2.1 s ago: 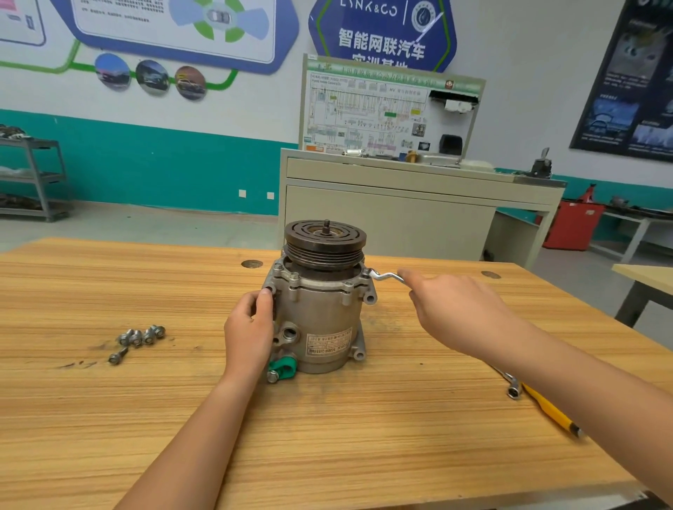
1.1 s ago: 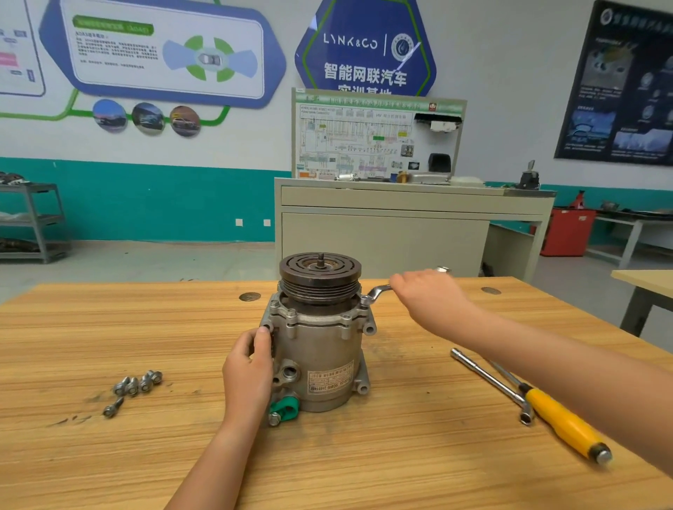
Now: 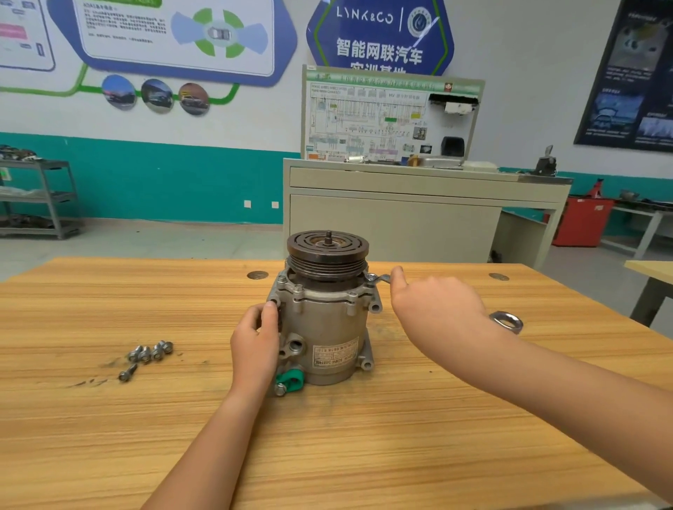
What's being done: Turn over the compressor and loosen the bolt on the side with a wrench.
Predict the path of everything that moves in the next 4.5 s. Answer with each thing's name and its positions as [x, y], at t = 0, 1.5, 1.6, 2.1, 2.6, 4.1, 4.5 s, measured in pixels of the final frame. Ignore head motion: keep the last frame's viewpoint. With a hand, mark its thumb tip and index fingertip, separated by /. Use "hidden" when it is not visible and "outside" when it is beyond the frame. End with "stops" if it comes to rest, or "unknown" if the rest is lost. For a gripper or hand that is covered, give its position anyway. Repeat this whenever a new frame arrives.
silver offset ring wrench: [436, 298] [425, 302] [428, 302] [374, 259] [411, 289] [403, 281] [387, 391]
right hand: [423, 293]/[393, 247] [419, 305]/[400, 261] [420, 301]/[398, 257] [379, 252]/[369, 251] [435, 304]/[403, 258] [428, 286]/[399, 264] [365, 387]/[359, 392]

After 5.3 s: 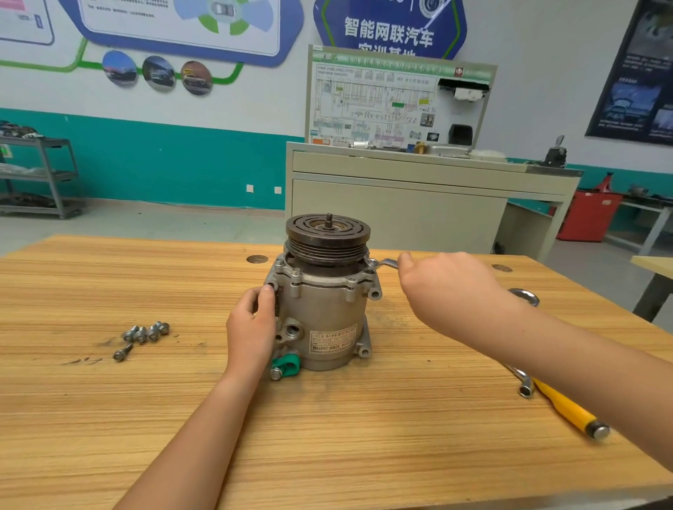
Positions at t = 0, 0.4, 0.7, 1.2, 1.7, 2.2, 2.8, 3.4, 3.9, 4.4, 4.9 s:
silver offset ring wrench: [442, 278] [383, 240] [423, 214] [439, 282] [396, 246] [424, 244] [443, 285] [418, 205] [406, 270] [399, 262] [390, 234]
right hand: [422, 270]/[404, 256] [393, 241]/[378, 236] [415, 231]/[409, 209] [428, 278]/[406, 255] [410, 245]/[399, 244] [443, 260]/[424, 239] [418, 281]/[406, 247] [404, 208]/[399, 185] [417, 277]/[394, 255] [430, 269]/[392, 237] [394, 235]/[376, 217]

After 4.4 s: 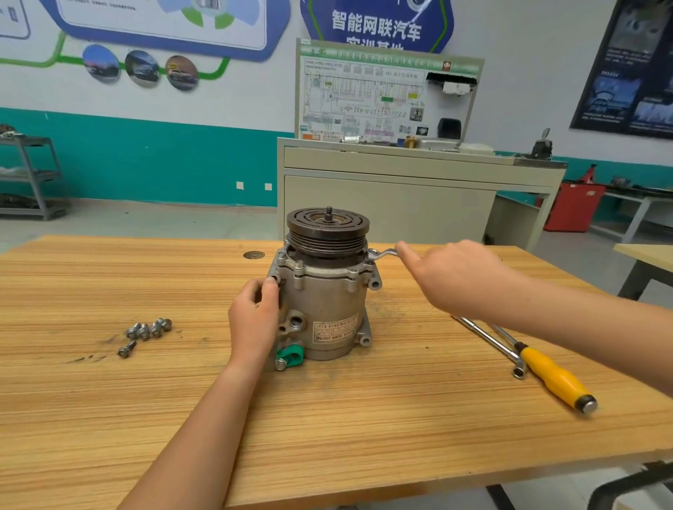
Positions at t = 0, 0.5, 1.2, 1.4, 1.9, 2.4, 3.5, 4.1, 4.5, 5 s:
silver offset ring wrench: [397, 252] [387, 226] [427, 272] [431, 275] [389, 237] [426, 248] [404, 243] [423, 226] [398, 256] [408, 247]
right hand: [428, 258]/[390, 228] [391, 227]/[374, 210] [416, 268]/[395, 227] [418, 272]/[397, 231] [404, 237]/[393, 235] [440, 263]/[426, 239] [424, 236]/[398, 227] [425, 234]/[412, 216] [430, 267]/[408, 248] [433, 245]/[415, 240]

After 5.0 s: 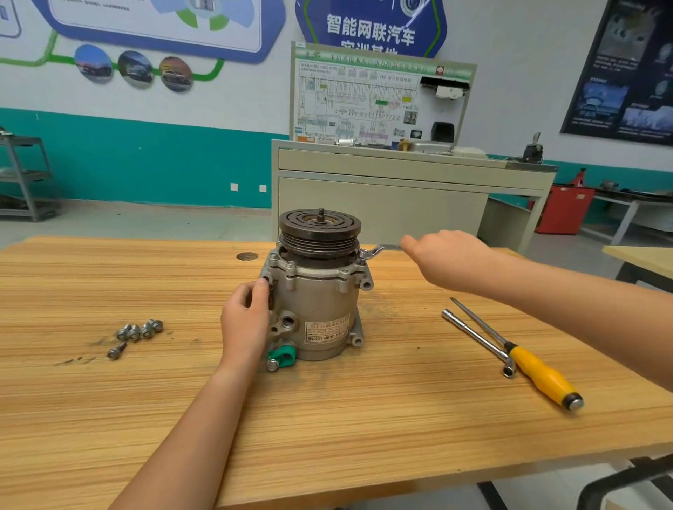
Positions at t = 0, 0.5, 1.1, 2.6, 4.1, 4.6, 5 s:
silver offset ring wrench: [400, 248] [431, 204] [436, 263] [392, 250] [420, 267] [431, 257] [375, 235]
right hand: [424, 246]/[407, 241] [415, 205]/[412, 202] [428, 257]/[399, 235] [385, 252]/[392, 244] [403, 264]/[379, 242] [402, 251]/[386, 222] [386, 232]/[373, 231]

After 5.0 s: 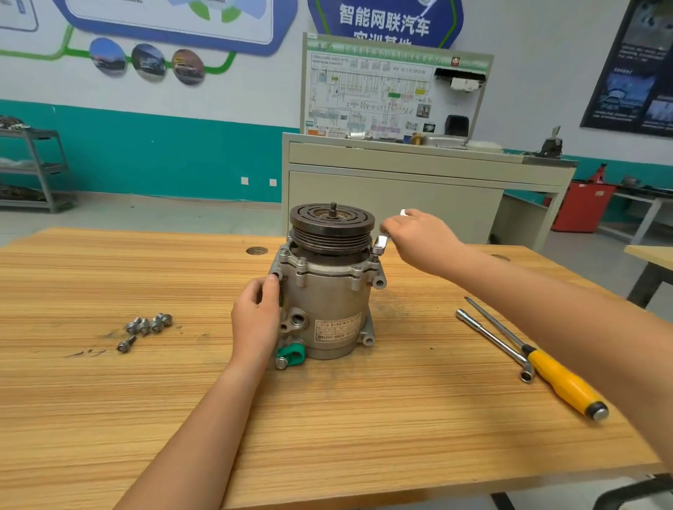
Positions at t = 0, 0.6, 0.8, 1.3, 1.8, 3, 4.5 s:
silver offset ring wrench: [389, 231] [455, 266] [446, 265] [409, 241] [424, 236] [451, 256] [444, 268]
right hand: [400, 228]/[387, 226] [445, 260]/[413, 238] [420, 261]/[404, 259] [428, 237]/[416, 235] [424, 243]/[415, 229] [421, 255]/[413, 245] [427, 266]/[402, 233]

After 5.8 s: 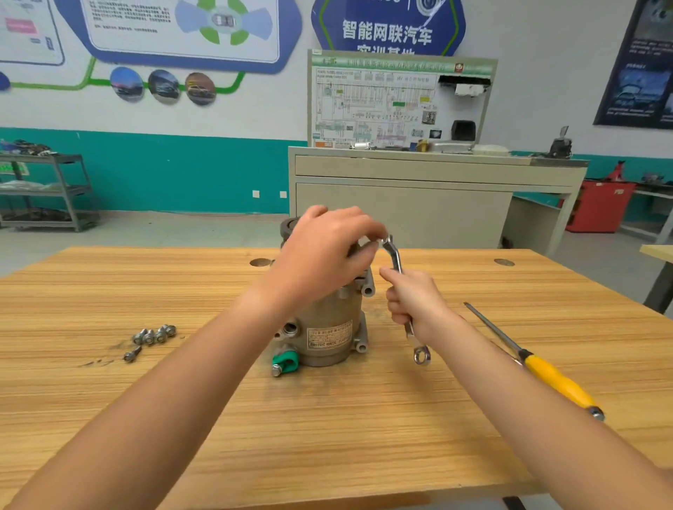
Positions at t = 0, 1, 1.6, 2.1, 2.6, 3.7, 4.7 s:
metal compressor with pulley: [323, 305] [323, 305] [323, 305] [320, 295] [337, 309] [344, 298] [338, 292]
silver offset ring wrench: [404, 298] [384, 316] [392, 313] [406, 300] [412, 282] [464, 292] [454, 284]
small steel bolt: [382, 242] [101, 344] [107, 353] [113, 361] stops
left hand: [378, 237]/[383, 230] [95, 349]/[100, 340] [159, 285]/[164, 279] [273, 239]/[284, 255] [345, 322]/[280, 278] [357, 311]/[298, 268] [354, 309]/[307, 260]
right hand: [380, 269]/[383, 278] [363, 276]/[363, 280] [364, 278]/[363, 289] [371, 274]/[376, 290] [415, 279]/[408, 301] [402, 267]/[402, 262] [421, 276]/[390, 246]

